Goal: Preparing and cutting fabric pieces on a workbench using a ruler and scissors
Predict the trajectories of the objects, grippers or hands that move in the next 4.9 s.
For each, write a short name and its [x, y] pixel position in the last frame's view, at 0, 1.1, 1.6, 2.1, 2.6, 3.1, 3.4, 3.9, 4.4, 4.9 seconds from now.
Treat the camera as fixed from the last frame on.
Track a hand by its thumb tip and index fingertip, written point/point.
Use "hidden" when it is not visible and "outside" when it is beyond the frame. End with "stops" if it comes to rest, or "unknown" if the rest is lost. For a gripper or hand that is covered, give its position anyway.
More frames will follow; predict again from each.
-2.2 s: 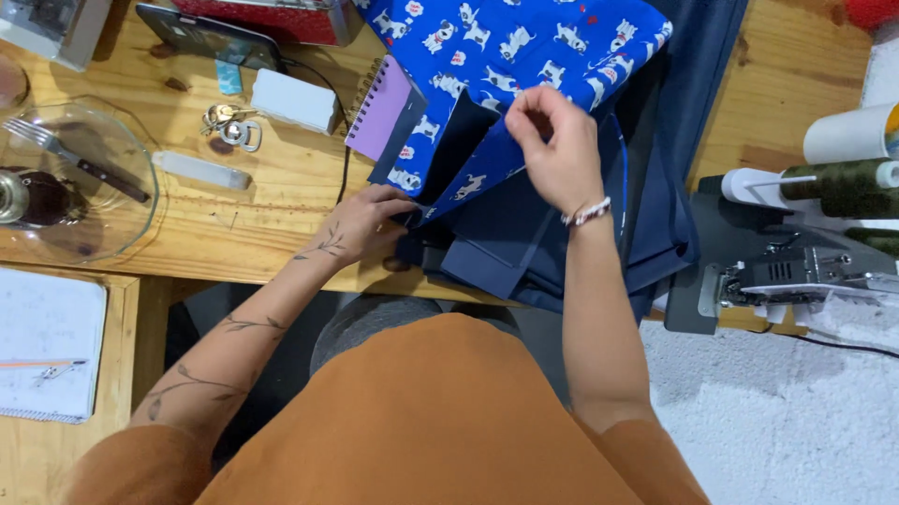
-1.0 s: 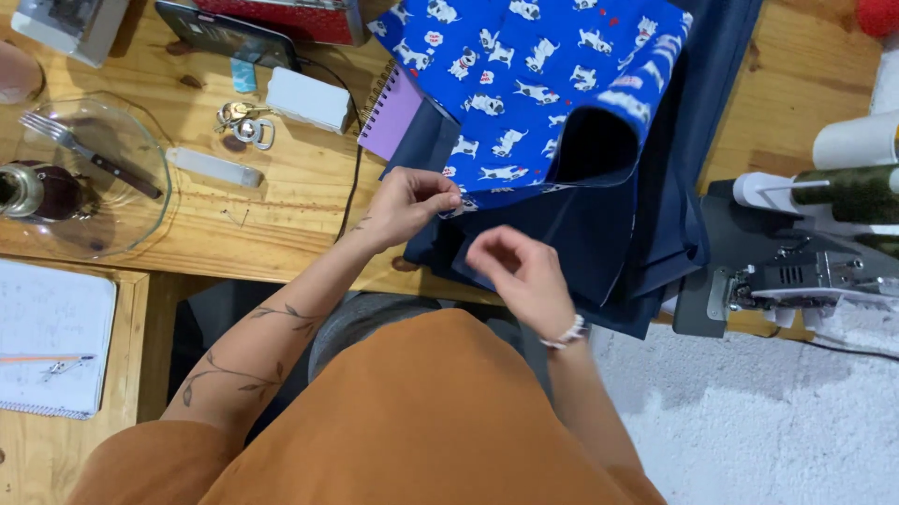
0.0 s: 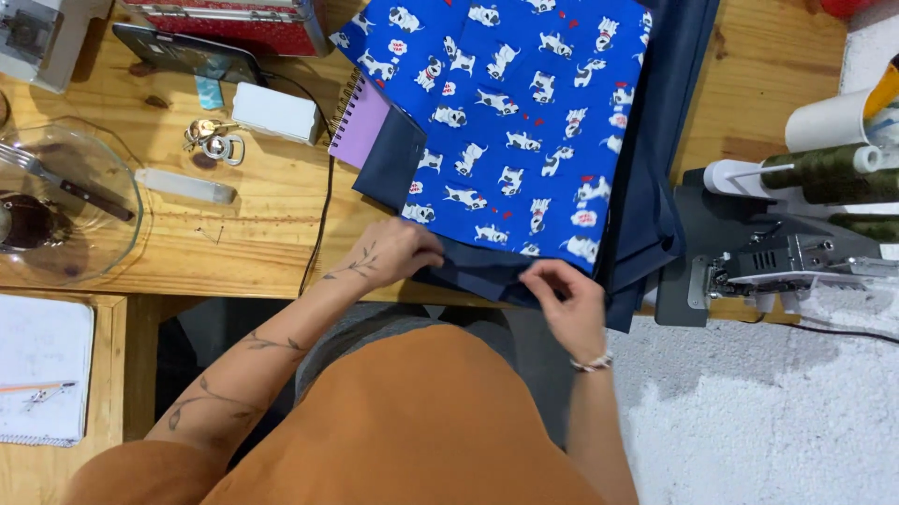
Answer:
blue dog-print fabric with navy backing: [513, 119] [517, 108] [519, 98] [505, 103] [508, 77] [512, 67] [509, 45] [509, 45] [492, 93] [487, 95]
small bunch of sewing pins: hidden [514, 224] [539, 184] hidden hidden hidden [383, 32] [382, 48] hidden hidden
left hand: [440, 259]/[438, 255] [442, 145]/[424, 133] [457, 168]/[455, 158] [345, 70]/[336, 62] [357, 50]/[368, 46] [362, 40]/[375, 42] [375, 21]/[377, 15] [383, 40]/[383, 41] outside outside
right hand: [525, 275]/[526, 274] [511, 223]/[512, 225] [546, 182]/[549, 183] [434, 96]/[438, 92] [377, 60]/[377, 53] [380, 48]/[377, 40] [389, 37]/[393, 33] [386, 4]/outside outside outside

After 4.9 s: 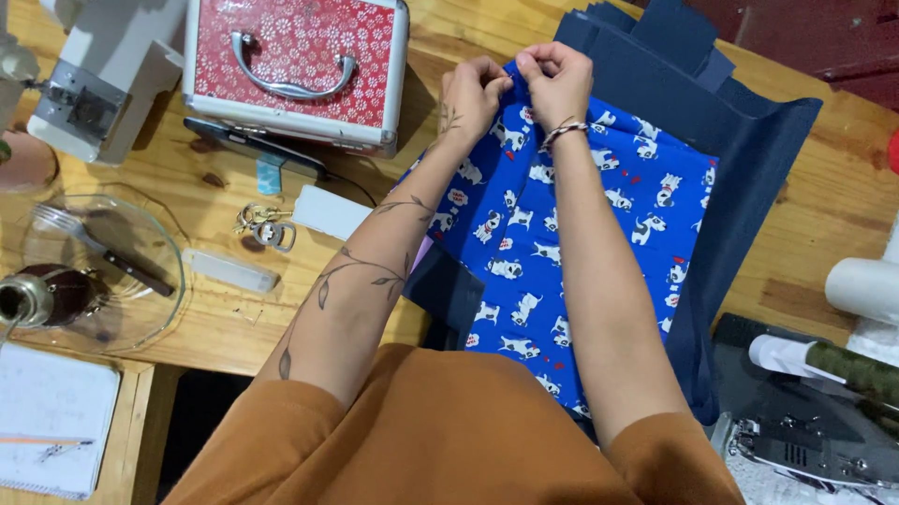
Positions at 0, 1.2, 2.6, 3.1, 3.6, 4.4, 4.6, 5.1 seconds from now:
blue dog-print fabric with navy backing: [548, 231] [566, 248] [599, 246] [571, 230] [683, 270] [579, 307] [579, 307] [567, 285]
small bunch of sewing pins: hidden hidden [516, 206] [470, 274] [533, 278] [512, 373] [542, 347] [568, 335]
left hand: [509, 79]/[506, 82] [514, 128]/[513, 125] [511, 210]/[512, 205] [465, 270]/[466, 266] [526, 291]/[527, 286] [515, 374]/[514, 377] [544, 346]/[543, 346] [571, 333]/[568, 336]
right hand: [520, 57]/[521, 54] [514, 100]/[518, 85] [516, 209]/[532, 195] [652, 285]/[674, 289] [829, 321]/[886, 331] [537, 367]/[540, 347] [636, 325]/[641, 318] [652, 271]/[674, 253]

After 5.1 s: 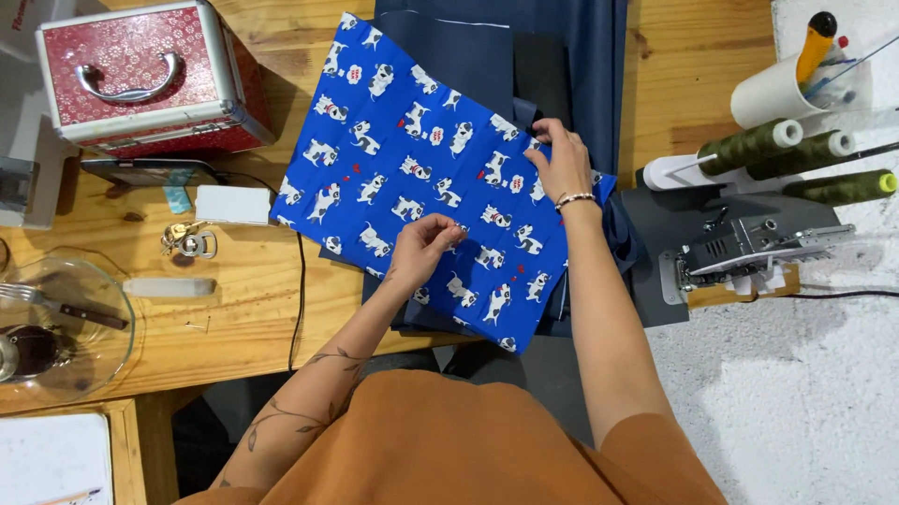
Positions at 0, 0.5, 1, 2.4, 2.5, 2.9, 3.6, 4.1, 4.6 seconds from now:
blue dog-print fabric with navy backing: [435, 182] [412, 181] [404, 178] [446, 193] [446, 193] [443, 196] [450, 201] [430, 197] [424, 194]
small bunch of sewing pins: [461, 230] hidden hidden [496, 279] [484, 290] [461, 298] [428, 251] [442, 240] [442, 235]
left hand: [462, 226]/[462, 231] [517, 191]/[512, 186] [522, 212]/[514, 206] [497, 282]/[496, 286] [485, 296]/[485, 295] [464, 299]/[465, 297] [430, 251]/[431, 257] [444, 239]/[447, 242] [441, 233]/[444, 238]
right hand: [527, 152]/[534, 128] [518, 149]/[511, 140] [494, 160]/[497, 136] [498, 276]/[502, 274] [484, 287]/[491, 284] [563, 230]/[619, 210] [445, 301]/[437, 312] [567, 218]/[572, 200] [539, 214]/[545, 201]

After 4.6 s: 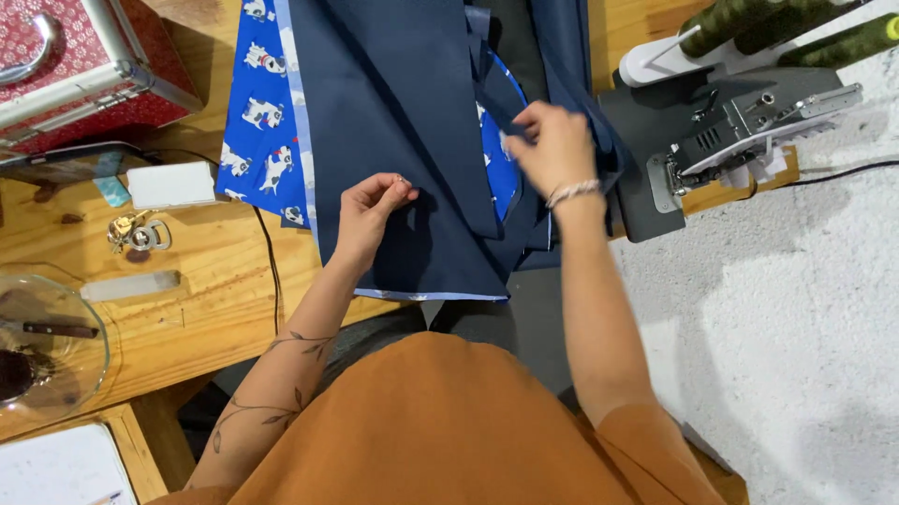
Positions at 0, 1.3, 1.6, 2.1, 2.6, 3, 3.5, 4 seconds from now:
small bunch of sewing pins: [406, 182] [479, 158] [461, 150] [468, 166] [452, 159] [454, 159] [326, 119] [324, 131]
left hand: [405, 181]/[409, 185] [484, 164]/[485, 167] [465, 151]/[464, 153] [470, 171]/[473, 164] [454, 159]/[451, 156] [458, 165]/[462, 166] [330, 122]/[321, 117] [326, 133]/[320, 127]
right hand: [509, 141]/[514, 125] [485, 141]/[479, 159] [469, 168]/[469, 148] [470, 163]/[468, 152] [487, 131]/[491, 135] [458, 160]/[459, 153] [454, 118]/[477, 93] [442, 94]/[457, 86]

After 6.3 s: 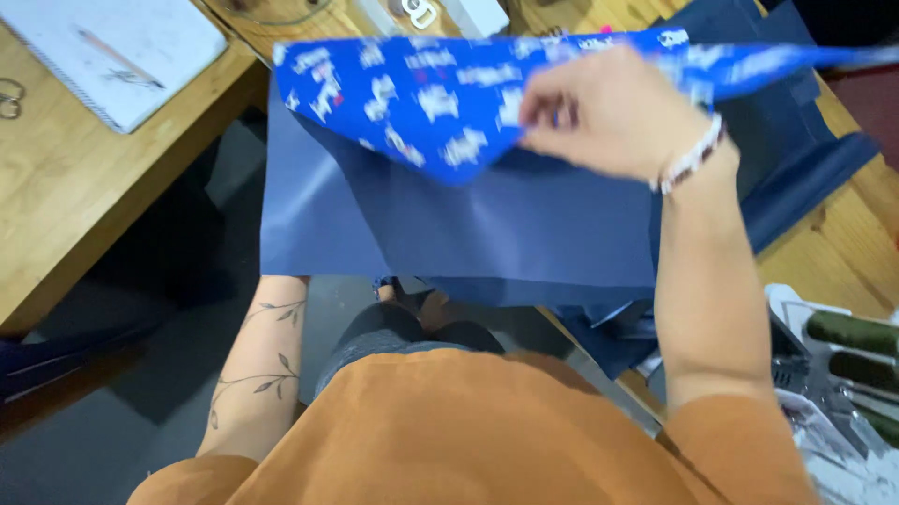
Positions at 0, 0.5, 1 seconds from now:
blue dog-print fabric with navy backing: [471, 154] [624, 88] [637, 121]
left hand: [342, 188]/[327, 199] [355, 126]/[334, 145] [404, 100]/[419, 102]
right hand: [523, 120]/[532, 115] outside outside

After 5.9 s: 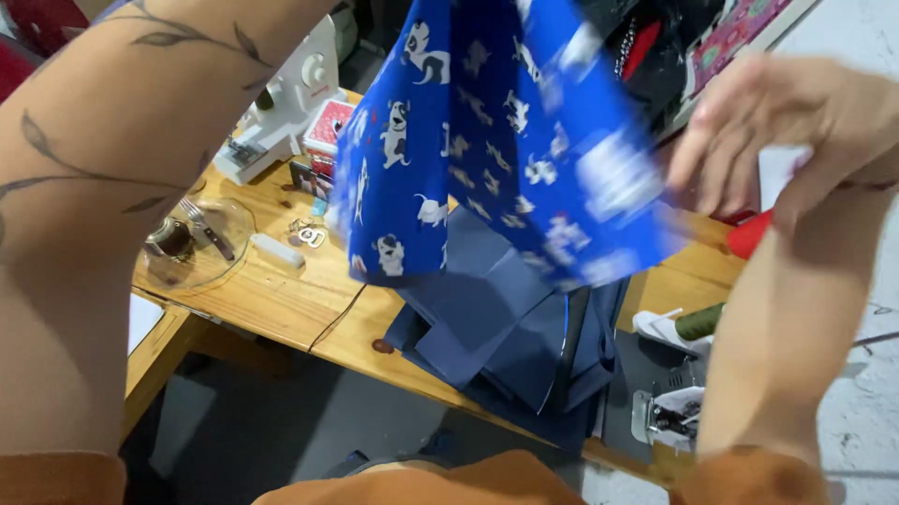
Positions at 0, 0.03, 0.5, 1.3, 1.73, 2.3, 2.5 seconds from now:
blue dog-print fabric with navy backing: hidden hidden [431, 189] [483, 277] [487, 246] [476, 252] [466, 258]
right hand: [798, 235]/[704, 123] [786, 237]/[691, 125] [513, 130]/[495, 86] [542, 276]/[554, 279] [540, 285]/[521, 273] [501, 295]/[513, 303] [506, 299]/[518, 291]

